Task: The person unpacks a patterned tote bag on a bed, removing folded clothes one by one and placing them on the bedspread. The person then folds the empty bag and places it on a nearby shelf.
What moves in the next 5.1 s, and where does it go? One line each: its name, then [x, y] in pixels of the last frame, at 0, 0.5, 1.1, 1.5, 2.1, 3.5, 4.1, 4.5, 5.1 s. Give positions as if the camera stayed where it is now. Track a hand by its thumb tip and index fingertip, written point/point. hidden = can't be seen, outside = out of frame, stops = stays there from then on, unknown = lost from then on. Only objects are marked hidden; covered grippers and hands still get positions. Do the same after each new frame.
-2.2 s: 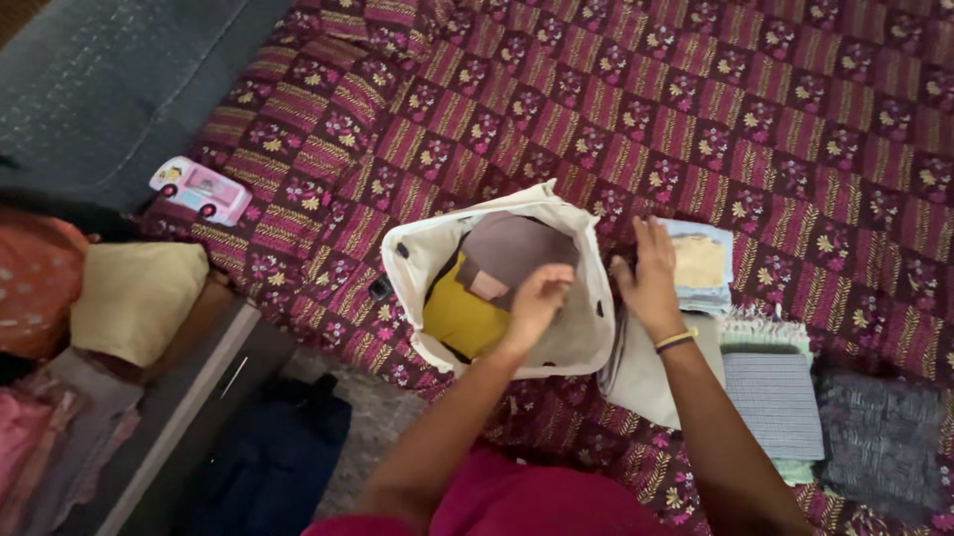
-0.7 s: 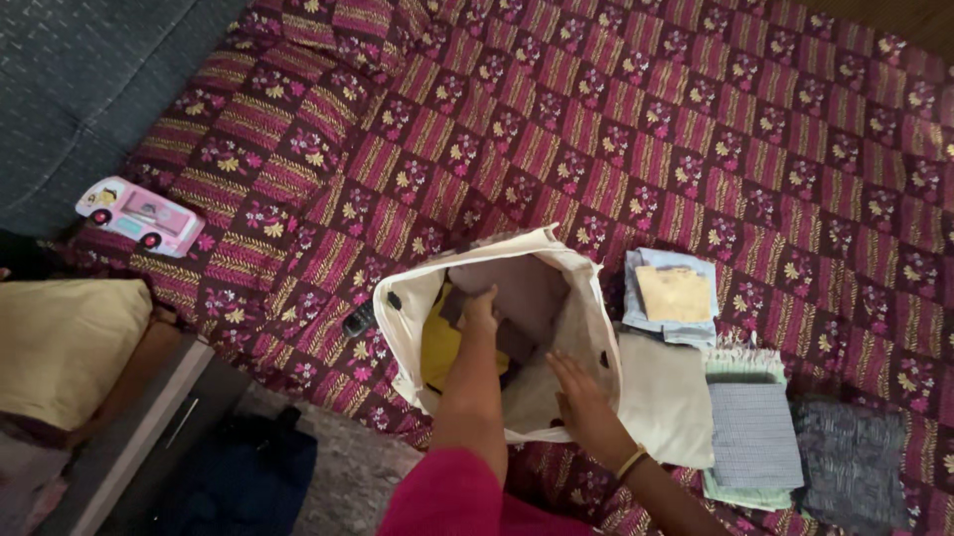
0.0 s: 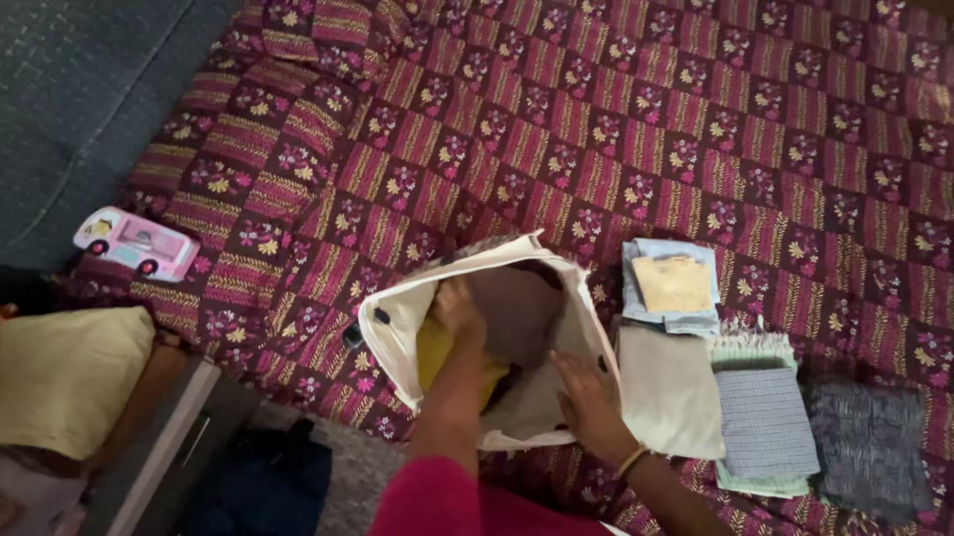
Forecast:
patterned tote bag with cream lining: [495, 345] [491, 344] [491, 345] [489, 346] [420, 330] [504, 349] stops
folded mauve cloth: [511, 313] [514, 320] [515, 331] [503, 332] [588, 378] [676, 393] [671, 375] [672, 406] [672, 406]
left hand: [478, 280]/[460, 268] [513, 236]/[506, 217] [506, 271]/[497, 252] [501, 338]/[482, 307] [544, 366]/[536, 309] [651, 425]/[642, 413] [671, 441]/[667, 404] [616, 375]/[626, 353] [460, 427]/[455, 424]
right hand: [562, 397]/[553, 351] [563, 401]/[557, 353] [569, 404]/[558, 353] [561, 406]/[551, 362] [566, 380]/[533, 355] [695, 390]/[683, 357] [656, 375]/[681, 346] [620, 349]/[643, 313] [489, 376]/[468, 342]

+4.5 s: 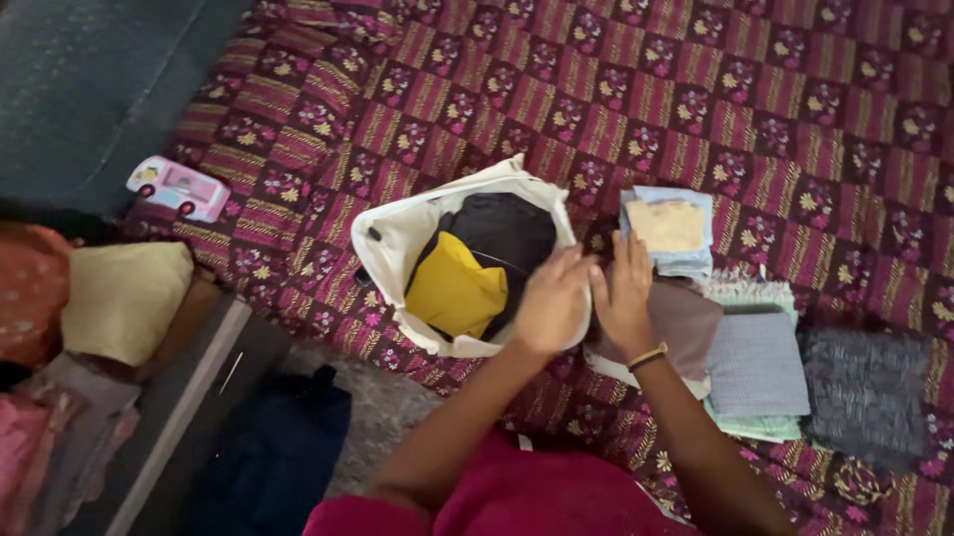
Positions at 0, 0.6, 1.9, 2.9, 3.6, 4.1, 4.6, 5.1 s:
patterned tote bag with cream lining: [468, 261] [487, 275] [486, 284] [461, 262] stops
folded yellow cloth: [455, 286] [447, 298] [465, 312] [486, 257] [628, 344] [697, 372] [710, 157] [686, 248]
left hand: [581, 285]/[591, 264] [449, 347]/[446, 345] [444, 366]/[440, 368] [456, 284]/[415, 255] [578, 333]/[590, 308] [658, 333]/[636, 295] [574, 392]/[565, 373] [583, 409]/[581, 394]
right hand: [595, 268]/[619, 233] [480, 304]/[460, 271] [462, 323]/[482, 297] [506, 273]/[509, 250] [694, 375]/[677, 341] [736, 361]/[719, 336] [739, 175]/[723, 156] [709, 250]/[701, 242]

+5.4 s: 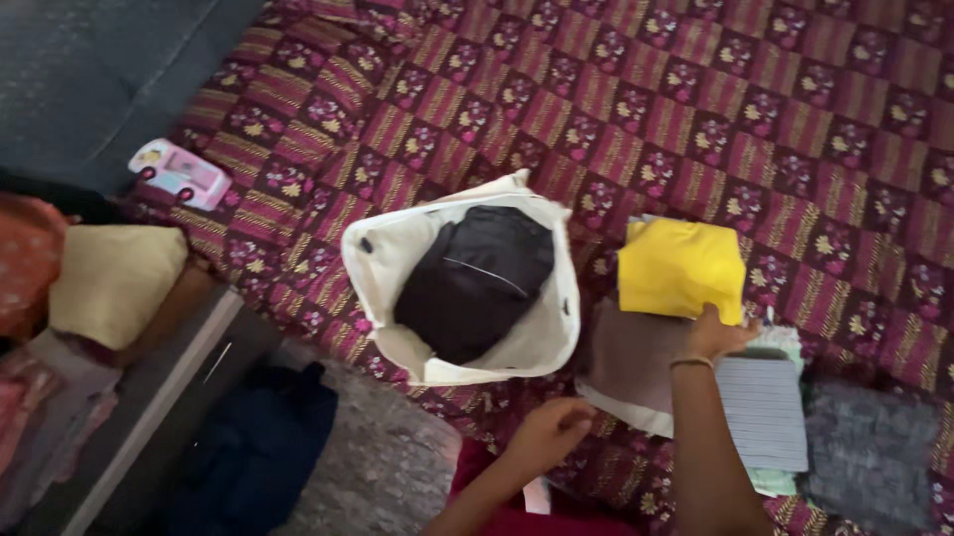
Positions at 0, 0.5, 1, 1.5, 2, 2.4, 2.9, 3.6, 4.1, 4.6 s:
folded yellow cloth: [681, 270] [656, 258] stops
black garment with white piping: [477, 280] [460, 277] [484, 280] [481, 278] [469, 267] [561, 233] [718, 184] [684, 238] stops
dark gray garment: hidden hidden hidden hidden hidden [456, 272] [456, 272] [456, 272] [456, 272] [468, 293]
left hand: [585, 423]/[586, 411] [471, 339]/[473, 333] [453, 350]/[453, 350] [456, 353]/[454, 354] [438, 290]/[462, 300] [545, 278]/[537, 229] [684, 202]/[675, 162] [689, 327]/[694, 306] [485, 324]/[469, 318] [446, 364]/[446, 368]
right hand: [713, 305]/[761, 323] [497, 257]/[508, 239] [518, 254]/[538, 250] [504, 247]/[511, 245] [505, 269]/[503, 258] [639, 274]/[624, 249] [769, 234]/[793, 211] [720, 268]/[747, 256] [587, 236]/[585, 230] [496, 268]/[497, 242]

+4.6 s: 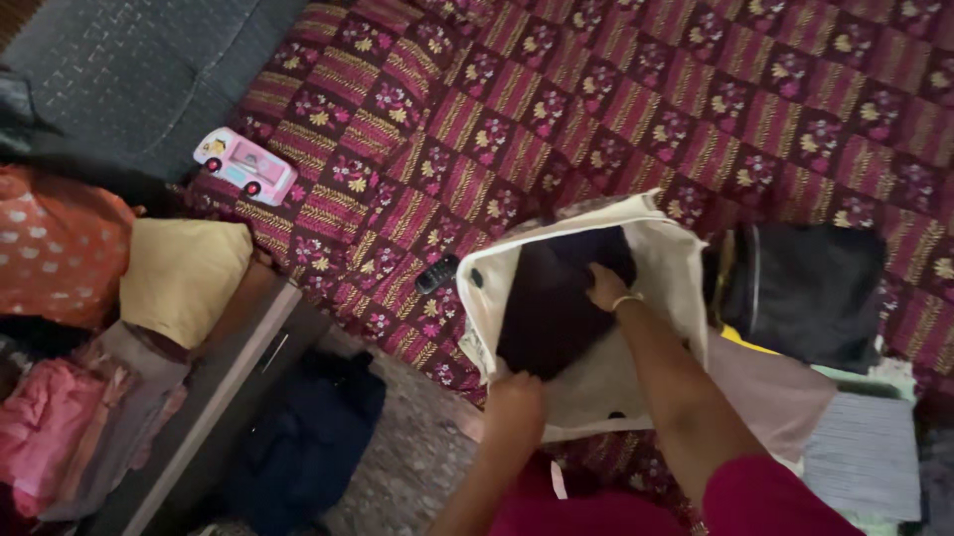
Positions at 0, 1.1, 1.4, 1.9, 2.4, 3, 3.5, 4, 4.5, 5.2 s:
patterned tote bag with cream lining: [584, 320] [610, 304] [610, 304] [610, 304] [610, 304] [610, 304] [610, 304] [597, 312] [594, 315] [596, 323]
dark gray garment: [549, 310] [681, 379] outside outside [946, 408] [767, 377] [803, 419] stops
folded navy cloth: [596, 250] [596, 250] [596, 250] [596, 250] [596, 250] [596, 250] [596, 250] [595, 255] [603, 275] [595, 264]
left hand: [535, 397]/[535, 401] [643, 341]/[650, 333] [880, 442]/[892, 440] [938, 459]/[936, 453] [820, 421]/[847, 400] [690, 431]/[703, 408] [672, 381]/[678, 358] [611, 384]/[609, 383] [566, 387]/[568, 379] [575, 403]/[575, 394]
right hand: [579, 284]/[581, 254] [751, 408]/[696, 367] outside outside outside [774, 439]/[782, 395] [756, 371]/[765, 349] [616, 295]/[612, 281] [605, 299]/[603, 292] [612, 263]/[614, 263]

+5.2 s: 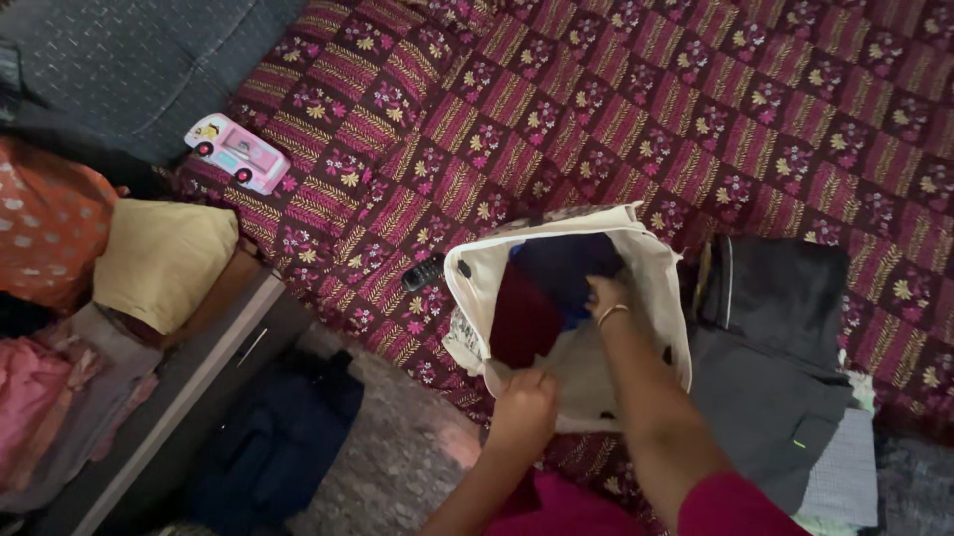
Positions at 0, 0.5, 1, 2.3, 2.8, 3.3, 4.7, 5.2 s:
patterned tote bag with cream lining: [569, 320] [574, 299] [574, 299] [574, 299] [573, 309] [566, 284] [576, 292] [576, 292]
folded navy cloth: [569, 268] [674, 339] [771, 435] [776, 377] stops
folded maroon cloth: [525, 319] [525, 319] [525, 319] [525, 319] [519, 309] [529, 313] [725, 333] [709, 378]
left hand: [548, 400]/[549, 391] [528, 319]/[620, 301] [733, 440]/[739, 389] [628, 371]/[635, 364] [552, 395]/[546, 383] [550, 390]/[541, 376] [633, 311]/[596, 273] [604, 256]/[679, 239]
right hand: [585, 267]/[587, 267] [770, 359]/[762, 324] [830, 431]/[794, 415] [702, 328]/[703, 313] [544, 305]/[532, 287] [527, 296]/[531, 273] [808, 335]/[784, 288] [680, 500]/[652, 470]

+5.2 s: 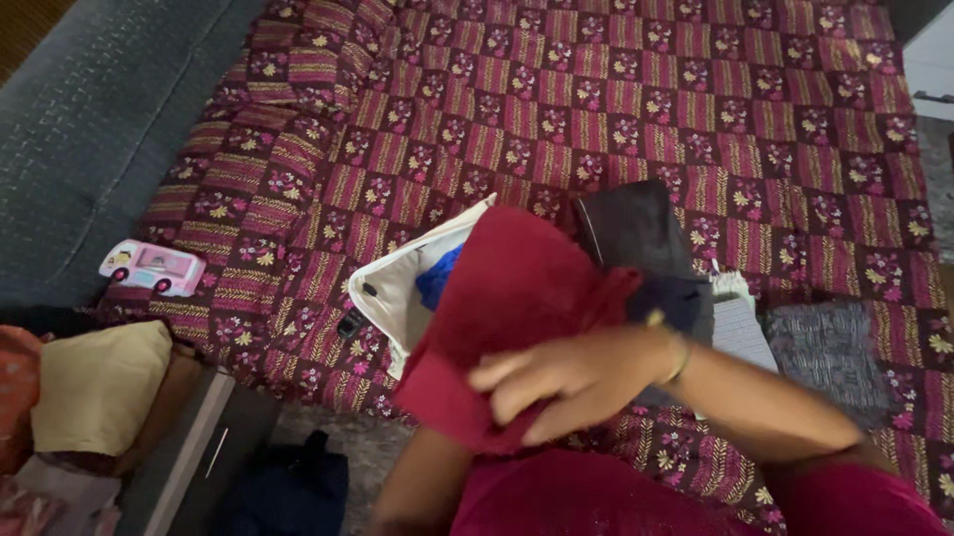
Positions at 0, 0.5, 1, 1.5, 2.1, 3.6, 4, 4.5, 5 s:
patterned tote bag with cream lining: [417, 286] [417, 286] [417, 286] [417, 286] [417, 286] [476, 318] [482, 324] [478, 300] [479, 326]
folded maroon cloth: [514, 320] [522, 294] [591, 256] [679, 195] [617, 237] stops
left hand: [458, 261]/[523, 233] [495, 264]/[543, 251] [547, 255]/[590, 243] [598, 212]/[590, 213] [402, 365]/[383, 355] [535, 235]/[539, 199] [547, 240]/[545, 238] [460, 356]/[461, 339] [411, 426]/[375, 381]
right hand: [543, 436]/[519, 419] [571, 232]/[560, 228] [650, 296]/[625, 272] [703, 229]/[736, 191] [581, 282]/[589, 257] [557, 215]/[550, 196] [567, 212]/[558, 198] [598, 178]/[598, 167] [573, 211]/[580, 195]

